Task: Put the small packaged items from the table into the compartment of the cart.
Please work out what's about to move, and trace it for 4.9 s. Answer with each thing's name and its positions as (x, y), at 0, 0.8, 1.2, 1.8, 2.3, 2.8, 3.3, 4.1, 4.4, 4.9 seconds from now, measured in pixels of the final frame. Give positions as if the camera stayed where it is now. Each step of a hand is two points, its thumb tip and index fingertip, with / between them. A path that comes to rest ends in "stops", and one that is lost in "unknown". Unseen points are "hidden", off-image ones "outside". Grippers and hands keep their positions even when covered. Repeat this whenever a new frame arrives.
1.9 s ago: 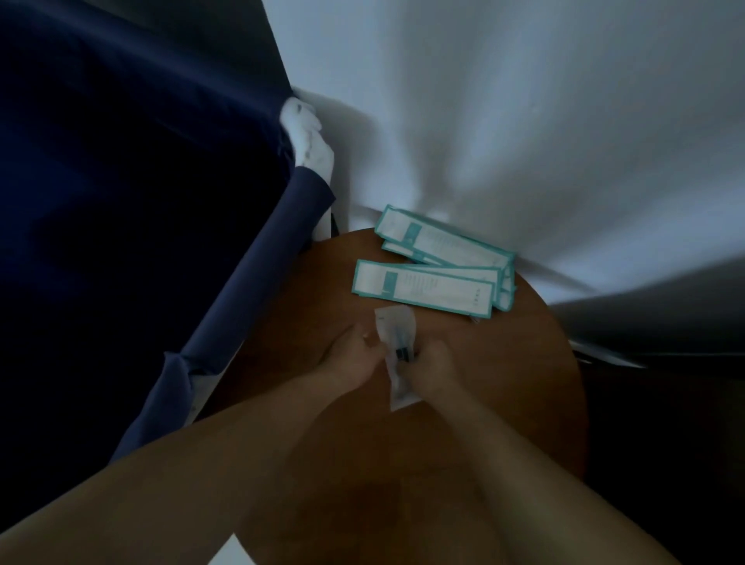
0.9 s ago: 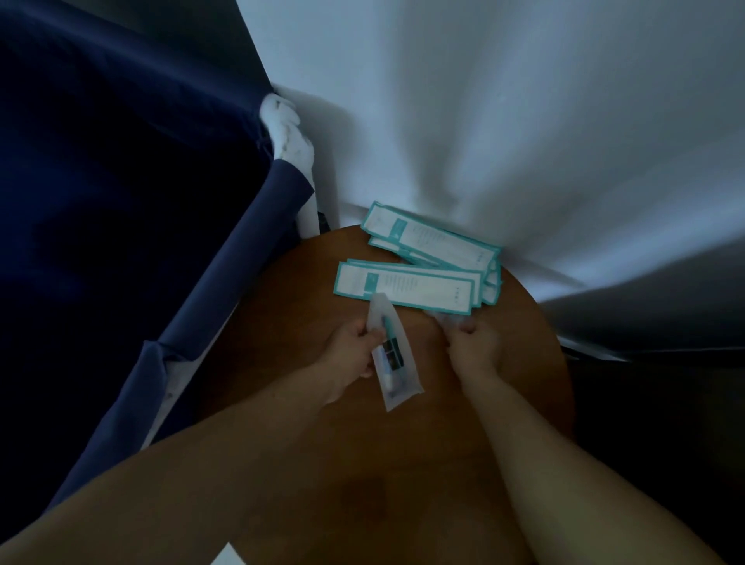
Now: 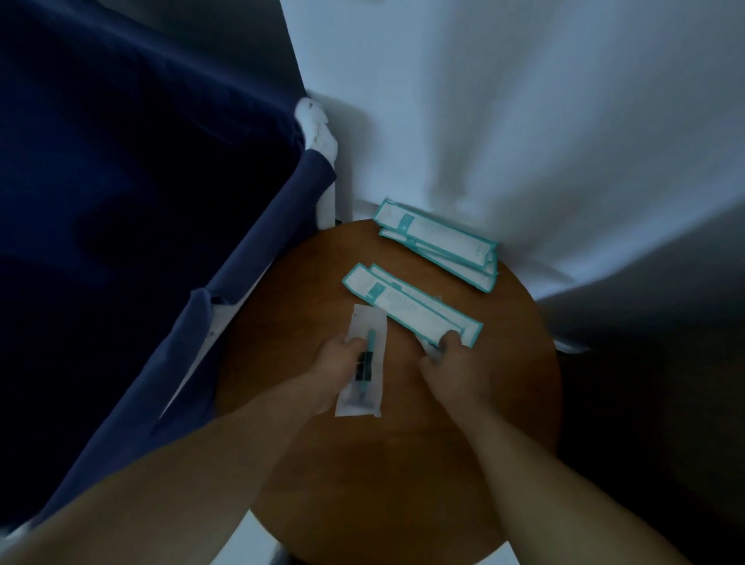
clear packet with black label: (364, 361) (322, 318) (521, 400) hidden hidden hidden hidden hidden hidden hidden
clear packet with black label: (431, 347) (439, 354) outside hidden hidden hidden hidden hidden hidden hidden
left hand: (362, 341)/(367, 346) (352, 308)/(355, 298) (541, 297)/(550, 267) unknown
right hand: (425, 354)/(440, 348) (432, 335)/(452, 325) outside unknown

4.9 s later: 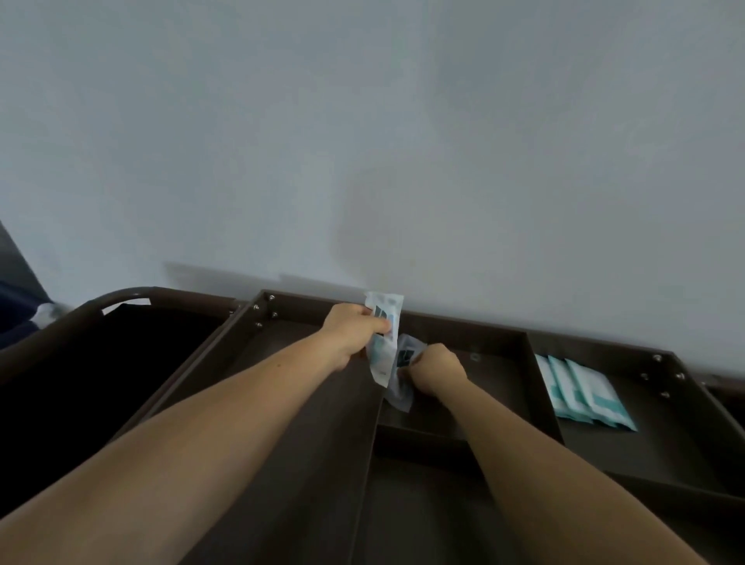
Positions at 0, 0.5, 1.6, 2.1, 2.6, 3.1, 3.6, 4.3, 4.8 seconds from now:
clear packet with black label: (383, 335) (424, 327) (439, 383) (429, 379) stops
long white teal-edged packet: (100, 406) (100, 406) (100, 406) (100, 406) (100, 406) (100, 406) (100, 406) (96, 397) (115, 417)
left hand: (391, 327)/(382, 328) (429, 301)/(428, 316) (335, 340)/(328, 353) (66, 362)/(57, 338) outside outside outside (19, 391)/(28, 397) (48, 411)/(52, 415)
right hand: (405, 371)/(417, 372) (425, 322)/(426, 326) (443, 362)/(461, 353) (141, 363)/(179, 323) outside outside outside (64, 402)/(96, 398) (98, 421)/(117, 416)

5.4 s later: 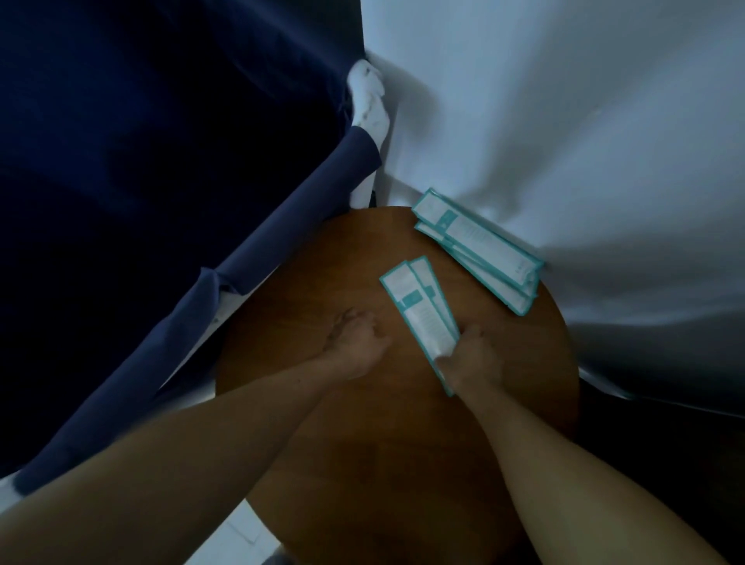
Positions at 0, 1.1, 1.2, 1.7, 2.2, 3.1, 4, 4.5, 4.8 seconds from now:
long white teal-edged packet: (435, 297) (591, 465) outside hidden hidden hidden hidden hidden hidden
long white teal-edged packet: (418, 317) (444, 337) (514, 385) hidden hidden hidden hidden hidden hidden
left hand: (387, 332)/(376, 321) (411, 404)/(430, 397) (500, 519)/(498, 504) unknown
right hand: (439, 357)/(463, 338) (507, 538)/(515, 521) outside unknown

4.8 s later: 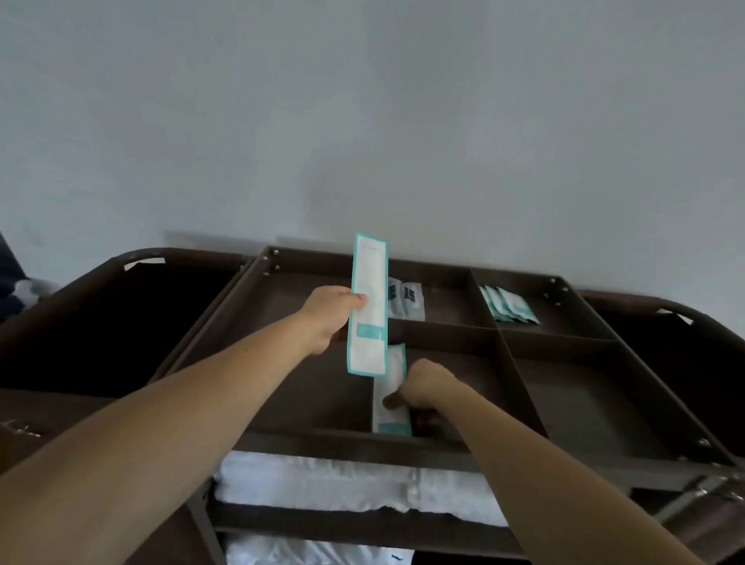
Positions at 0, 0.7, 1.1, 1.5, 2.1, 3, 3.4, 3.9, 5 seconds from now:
long white teal-edged packet: (369, 305) (438, 339) (430, 392) (426, 391) hidden hidden hidden hidden hidden
left hand: (363, 300)/(368, 301) (420, 325)/(422, 329) (374, 312)/(379, 319) (370, 320)/(374, 328) (198, 329)/(206, 335) outside outside outside (67, 360)/(66, 365)
right hand: (384, 399)/(407, 393) (442, 332)/(448, 340) (438, 405)/(448, 406) (429, 403)/(446, 403) (263, 354)/(288, 327) outside outside outside (114, 358)/(126, 350)

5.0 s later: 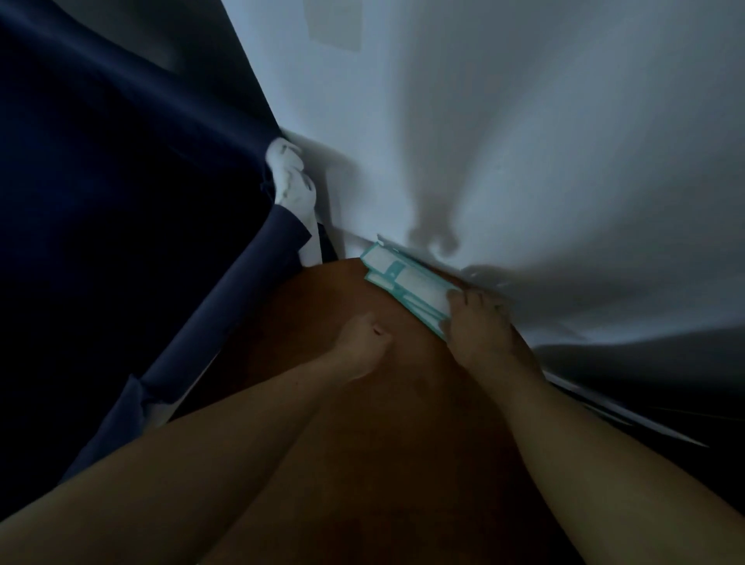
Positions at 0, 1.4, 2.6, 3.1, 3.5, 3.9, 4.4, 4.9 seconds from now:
long white teal-edged pouch: (413, 281) (353, 334) hidden hidden hidden hidden hidden hidden
left hand: (384, 335)/(382, 342) (350, 332)/(357, 323) unknown
right hand: (443, 321)/(453, 298) (438, 320)/(444, 326) unknown

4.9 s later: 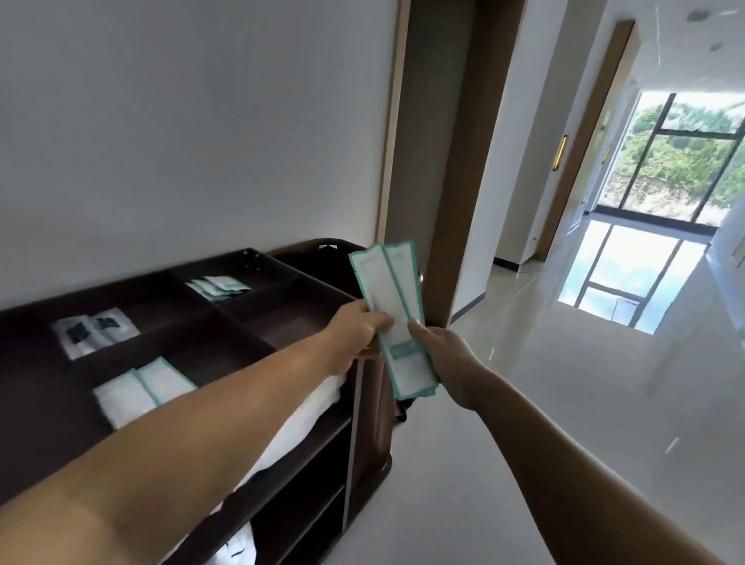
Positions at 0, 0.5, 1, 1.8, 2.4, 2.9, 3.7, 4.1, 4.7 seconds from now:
long white teal-edged pouch: (410, 297) (313, 272) (280, 318) (271, 337) stops
long white teal-edged pouch: (391, 320) (295, 283) (231, 269) (243, 283) (288, 282) (291, 314) (298, 317) (302, 317) (280, 320)
left hand: (390, 320)/(395, 317) (291, 281)/(297, 278) (222, 274)/(221, 273) (210, 295)/(203, 292) (259, 290)/(261, 291) (229, 294)/(233, 296) (229, 296)/(232, 297) (219, 308)/(221, 312) outside
right hand: (404, 323)/(400, 340) (312, 286)/(311, 288) (283, 332)/(294, 326) (267, 349)/(285, 337) (275, 302)/(278, 304) (293, 340)/(297, 334) (282, 337)/(267, 317) (280, 338)/(266, 329) outside

